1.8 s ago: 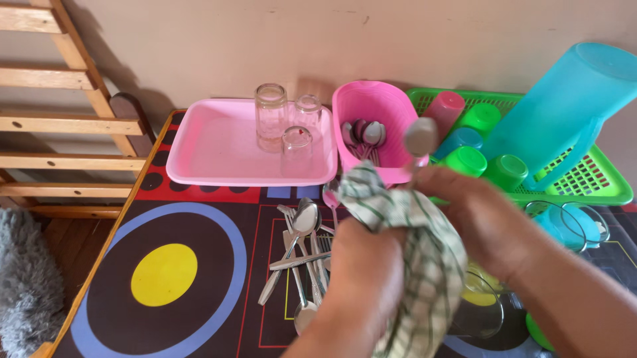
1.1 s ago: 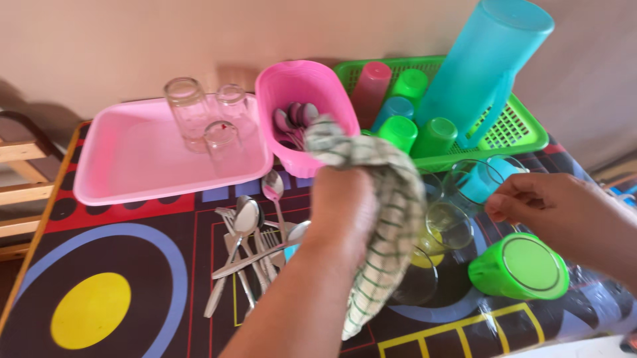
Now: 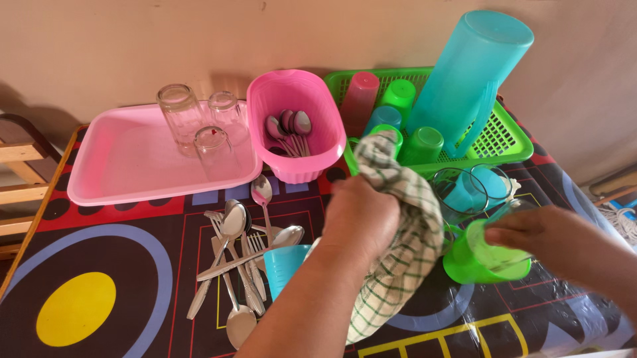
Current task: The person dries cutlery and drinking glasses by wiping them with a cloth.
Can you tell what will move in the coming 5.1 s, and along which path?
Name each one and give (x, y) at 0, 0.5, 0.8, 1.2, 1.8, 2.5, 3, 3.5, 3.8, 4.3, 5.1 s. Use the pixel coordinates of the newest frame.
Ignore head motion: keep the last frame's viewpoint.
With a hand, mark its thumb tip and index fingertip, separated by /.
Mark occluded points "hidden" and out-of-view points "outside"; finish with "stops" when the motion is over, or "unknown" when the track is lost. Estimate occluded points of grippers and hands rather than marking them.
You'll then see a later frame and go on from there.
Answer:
green and white checked cloth: (403, 234) (361, 187) (376, 125) (379, 130) (379, 252) (408, 227) (376, 232) (359, 202) (347, 219) (350, 211) (346, 220)
clear drinking glass: (501, 239) (521, 160) (501, 174) (477, 190) (436, 218) (458, 176) (445, 178) (412, 167) (396, 177) (398, 172) (400, 183)
left hand: (388, 201)/(387, 191) (312, 98)/(286, 73) (440, 144)/(404, 107) (428, 163)/(401, 118) (443, 301)/(449, 247) (430, 142)/(411, 146) (452, 195)/(421, 142) (384, 105)/(384, 118) (401, 169)/(391, 166) (373, 110)/(373, 128) (381, 141)/(379, 139)
right hand: (492, 235)/(492, 239) (523, 104)/(465, 129) (450, 140)/(407, 130) (421, 144)/(401, 121) (402, 155)/(360, 176) (422, 100)/(382, 151) (418, 114)/(388, 144) (444, 118)/(382, 134) (401, 232)/(371, 163) (393, 230)/(357, 145) (392, 234)/(368, 151)

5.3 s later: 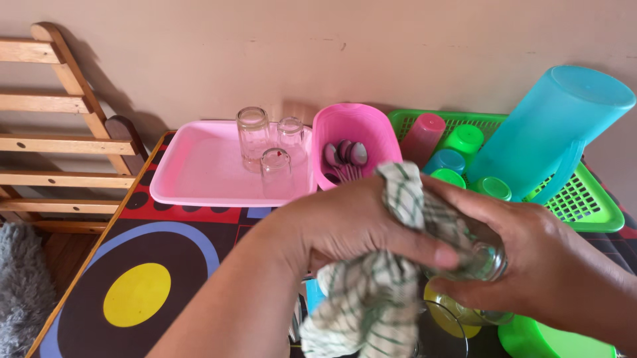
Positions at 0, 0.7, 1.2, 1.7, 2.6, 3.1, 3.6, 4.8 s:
green and white checked cloth: (378, 278) (385, 265) (365, 264) (391, 188) (424, 161) (400, 232) (415, 254) (399, 160)
clear drinking glass: (461, 239) (459, 225) (433, 249) (449, 157) (465, 157) (473, 157) (443, 165) (528, 167)
left hand: (466, 272)/(469, 236) (470, 221)/(459, 207) (471, 213)/(440, 206) (488, 130)/(437, 128) (490, 142)/(451, 158) (473, 170)/(448, 177) (350, 171)/(430, 165) (551, 230)/(492, 182)
right hand: (437, 283)/(421, 181) (447, 267)/(421, 206) (413, 271)/(406, 211) (474, 187)/(438, 157) (501, 153)/(430, 164) (494, 138)/(441, 156) (417, 195)/(445, 129) (518, 146)/(474, 170)

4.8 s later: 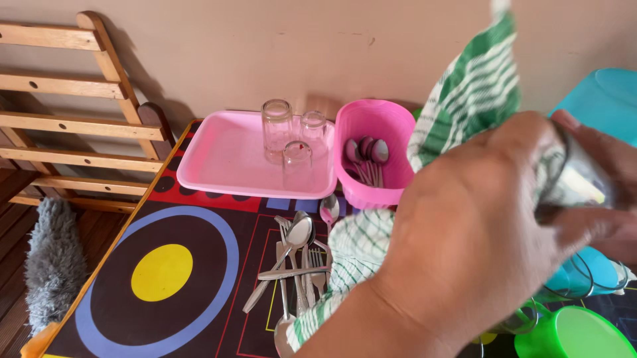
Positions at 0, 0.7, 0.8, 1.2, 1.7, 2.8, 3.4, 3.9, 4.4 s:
green and white checked cloth: (428, 159) (389, 249) (428, 328) (375, 270) (370, 275) (374, 170) (369, 201) (407, 200) (403, 217)
clear drinking glass: (567, 174) (503, 230) (498, 234) (513, 239) (515, 243) (503, 177) (491, 152) (517, 126) (487, 149)
left hand: (592, 242)/(528, 187) (477, 312)/(469, 272) (489, 290)/(504, 243) (510, 316)/(495, 281) (520, 298)/(557, 229) (454, 121)/(432, 88) (436, 119)/(455, 127) (533, 148)/(462, 109) (482, 177)/(429, 143)
right hand: (558, 151)/(506, 174) (512, 195)/(489, 182) (505, 188)/(484, 202) (516, 173)/(486, 204) (523, 164)/(493, 196) (532, 153)/(450, 145) (553, 131)/(471, 118) (546, 138)/(485, 133) (515, 141)/(457, 149)

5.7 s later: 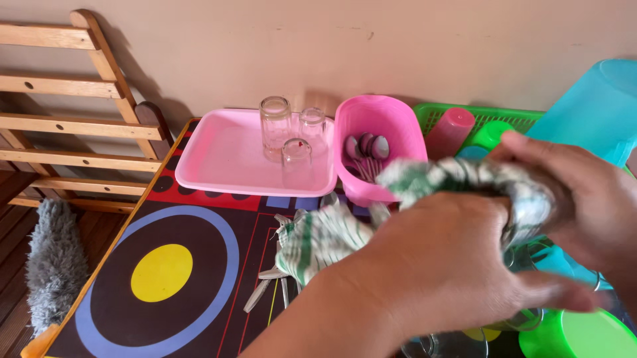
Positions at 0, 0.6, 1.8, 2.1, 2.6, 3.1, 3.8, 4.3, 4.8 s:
green and white checked cloth: (408, 189) (454, 164) (466, 225) (401, 220) (407, 228) (442, 279) (417, 213) (403, 229) (465, 223)
clear drinking glass: (527, 204) (503, 185) (482, 216) (482, 215) (479, 226) (472, 205) (479, 218) (473, 217) (490, 224)
left hand: (573, 309)/(507, 237) (534, 210)/(500, 173) (521, 272)/(537, 214) (505, 267)/(502, 229) (512, 285)/(513, 234) (515, 229)/(507, 213) (531, 261)/(500, 205) (540, 274)/(523, 217) (557, 282)/(532, 228)
right hand: (528, 148)/(485, 171) (515, 173)/(467, 167) (517, 153)/(462, 179) (498, 152)/(440, 185) (494, 156)/(447, 195) (503, 159)/(458, 180) (489, 159)/(455, 187) (502, 159)/(456, 179) (514, 168)/(465, 184)

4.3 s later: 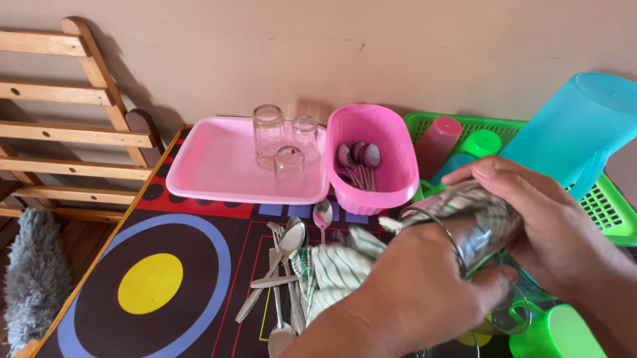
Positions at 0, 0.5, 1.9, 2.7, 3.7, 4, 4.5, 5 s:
green and white checked cloth: (398, 234) (459, 228) (380, 189) (449, 203) (401, 171) (387, 281) (383, 281) (366, 278)
clear drinking glass: (466, 221) (482, 228) (466, 149) (464, 168) (442, 170) (423, 178) (437, 231) (406, 184)
left hand: (531, 277)/(514, 221) (548, 285)/(523, 232) (515, 171)/(470, 189) (422, 157)/(419, 180) (406, 202)/(415, 159) (406, 181)/(395, 113) (444, 149)/(453, 174) (339, 163)/(384, 186)
right hand: (493, 164)/(448, 184) (504, 173)/(457, 189) (507, 149)/(472, 142) (472, 189)/(473, 192) (472, 188)/(464, 195) (445, 222)/(431, 208) (465, 248)/(459, 246) (432, 237)/(431, 226)

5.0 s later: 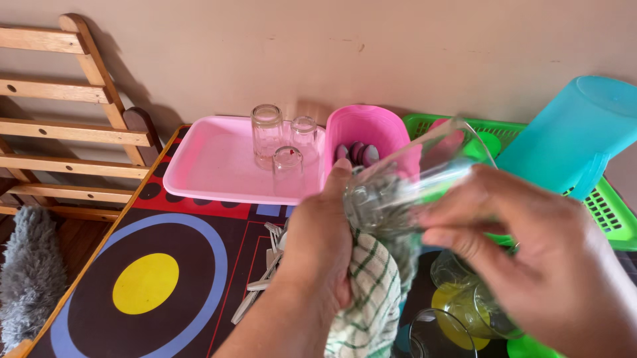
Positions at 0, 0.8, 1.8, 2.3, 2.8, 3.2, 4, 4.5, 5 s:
green and white checked cloth: (370, 278) (484, 277) (434, 198) (460, 211) (332, 265) (319, 271) (457, 311) (447, 216) (316, 274)
clear drinking glass: (413, 184) (548, 282) (474, 191) (470, 196) (483, 197) (493, 211) (503, 197) (493, 195) (468, 205)
left hand: (345, 162)/(390, 186) (575, 352)/(565, 302) (506, 215)/(478, 172) (506, 236)/(465, 185) (515, 251)/(506, 195) (499, 271)/(482, 213) (514, 258)/(498, 210) (524, 251)/(493, 180) (463, 249)/(467, 201)
right hand: (440, 238)/(439, 228) (493, 178)/(452, 158) (518, 136)/(438, 155) (555, 128)/(457, 145) (533, 137)/(442, 163) (527, 148)/(459, 164) (579, 139)/(502, 149) (544, 119)/(478, 144) (510, 136)/(430, 166)

